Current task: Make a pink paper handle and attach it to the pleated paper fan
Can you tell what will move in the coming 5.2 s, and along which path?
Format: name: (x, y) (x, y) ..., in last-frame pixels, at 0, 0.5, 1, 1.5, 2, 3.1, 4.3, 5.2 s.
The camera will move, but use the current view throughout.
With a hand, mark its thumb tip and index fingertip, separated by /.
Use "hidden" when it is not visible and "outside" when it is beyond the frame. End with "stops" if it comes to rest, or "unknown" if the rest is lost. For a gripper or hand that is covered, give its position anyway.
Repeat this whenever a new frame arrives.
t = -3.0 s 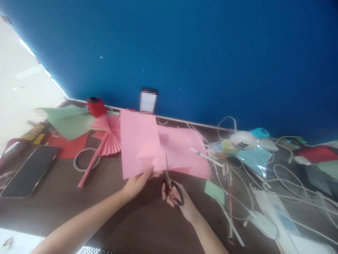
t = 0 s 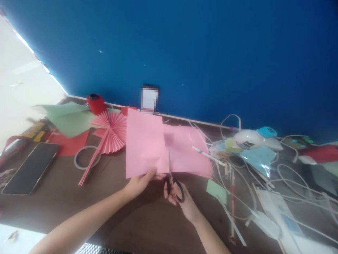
left hand: (155, 168)/(161, 173) (156, 167)/(161, 173) (157, 169)/(162, 176) (158, 170)/(162, 177) (159, 171)/(164, 180) stops

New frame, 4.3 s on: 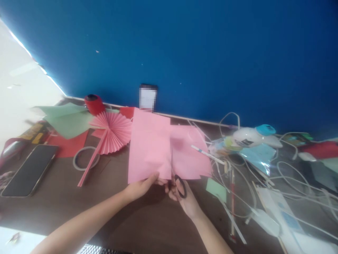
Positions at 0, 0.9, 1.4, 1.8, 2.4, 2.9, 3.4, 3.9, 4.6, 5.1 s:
black-handled scissors: (175, 176) (175, 175) (175, 176) (175, 175) (173, 174) (173, 173) (172, 172) (173, 172) (189, 167) (172, 142)
pink paper sheet: (151, 147) (151, 147) (151, 147) (150, 147) (149, 148) (149, 147) (149, 146) (149, 145) (138, 148) (138, 144)
left hand: (158, 173)/(163, 183) (158, 173)/(163, 182) (158, 174)/(164, 183) (157, 174)/(162, 181) (159, 173)/(165, 182) (158, 173)/(165, 181) (159, 172)/(164, 180) (157, 169)/(161, 174) (159, 176)/(161, 187) (147, 164)/(147, 151)
right hand: (176, 178)/(167, 184) (176, 178)/(166, 183) (176, 179)/(167, 182) (176, 178)/(166, 182) (174, 177)/(169, 189) (172, 177)/(169, 189) (171, 175)/(167, 186) (176, 174)/(165, 182) (189, 176)/(185, 180) (174, 149)/(174, 143)

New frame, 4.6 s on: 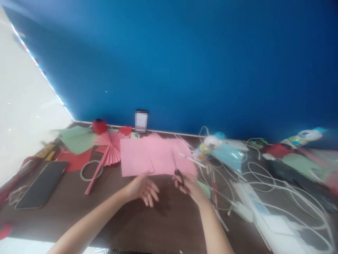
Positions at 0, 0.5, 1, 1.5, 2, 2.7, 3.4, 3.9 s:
black-handled scissors: (177, 169) (163, 152) (175, 148) (168, 147) (167, 144) (168, 148) stops
pink paper sheet: (137, 157) (136, 156) (136, 157) (139, 159) (141, 159) (150, 158) (152, 159) (152, 160)
left hand: (154, 177)/(157, 188) (144, 173)/(144, 162) (143, 173)/(146, 166) (145, 175)/(149, 165) (146, 177)/(150, 167) (147, 173)/(148, 173) (149, 175)/(153, 173) (150, 174)/(156, 169)
right hand: (176, 176)/(175, 181) (165, 158)/(165, 153) (176, 151)/(177, 149) (150, 156)/(150, 156) (166, 140)/(164, 139) (162, 170)/(158, 171) (164, 171)/(157, 173) (167, 171)/(161, 169)

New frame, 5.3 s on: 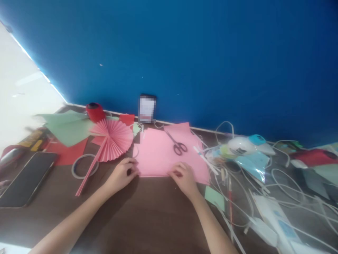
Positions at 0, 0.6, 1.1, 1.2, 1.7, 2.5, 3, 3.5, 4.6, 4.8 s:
pink paper sheet: (157, 160) (156, 161) (156, 161) (156, 161) (156, 161) (159, 169) (160, 174) (161, 168) (158, 164) (158, 164)
left hand: (137, 170)/(135, 175) (136, 169)/(135, 174) (135, 170)/(137, 171) (137, 174)/(142, 171) (138, 184)/(146, 176) (140, 187)/(143, 184) (137, 178)/(141, 163) (140, 164)/(138, 168) (149, 177)/(154, 167) (150, 179)/(154, 166)
right hand: (169, 170)/(173, 175) (169, 170)/(174, 176) (169, 169)/(175, 176) (170, 169)/(174, 173) (149, 192)/(146, 175) (178, 187)/(174, 188) (183, 188)/(180, 191) (180, 167)/(179, 167) (166, 175)/(161, 165) (166, 176)/(161, 165)

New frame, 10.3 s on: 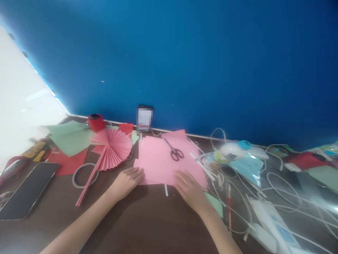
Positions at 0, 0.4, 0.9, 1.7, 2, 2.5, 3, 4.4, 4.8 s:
left hand: (140, 179)/(145, 176) (134, 177)/(143, 173) (130, 172)/(140, 171) (135, 177)/(141, 175) (135, 175)/(138, 173) (135, 166)/(134, 168) (136, 165)/(135, 167) (138, 174)/(145, 167) (147, 184)/(150, 168)
right hand: (177, 183)/(173, 177) (179, 181)/(172, 175) (168, 178)/(161, 176) (174, 178)/(168, 178) (175, 178)/(172, 177) (175, 171)/(178, 177) (173, 169)/(175, 173) stops

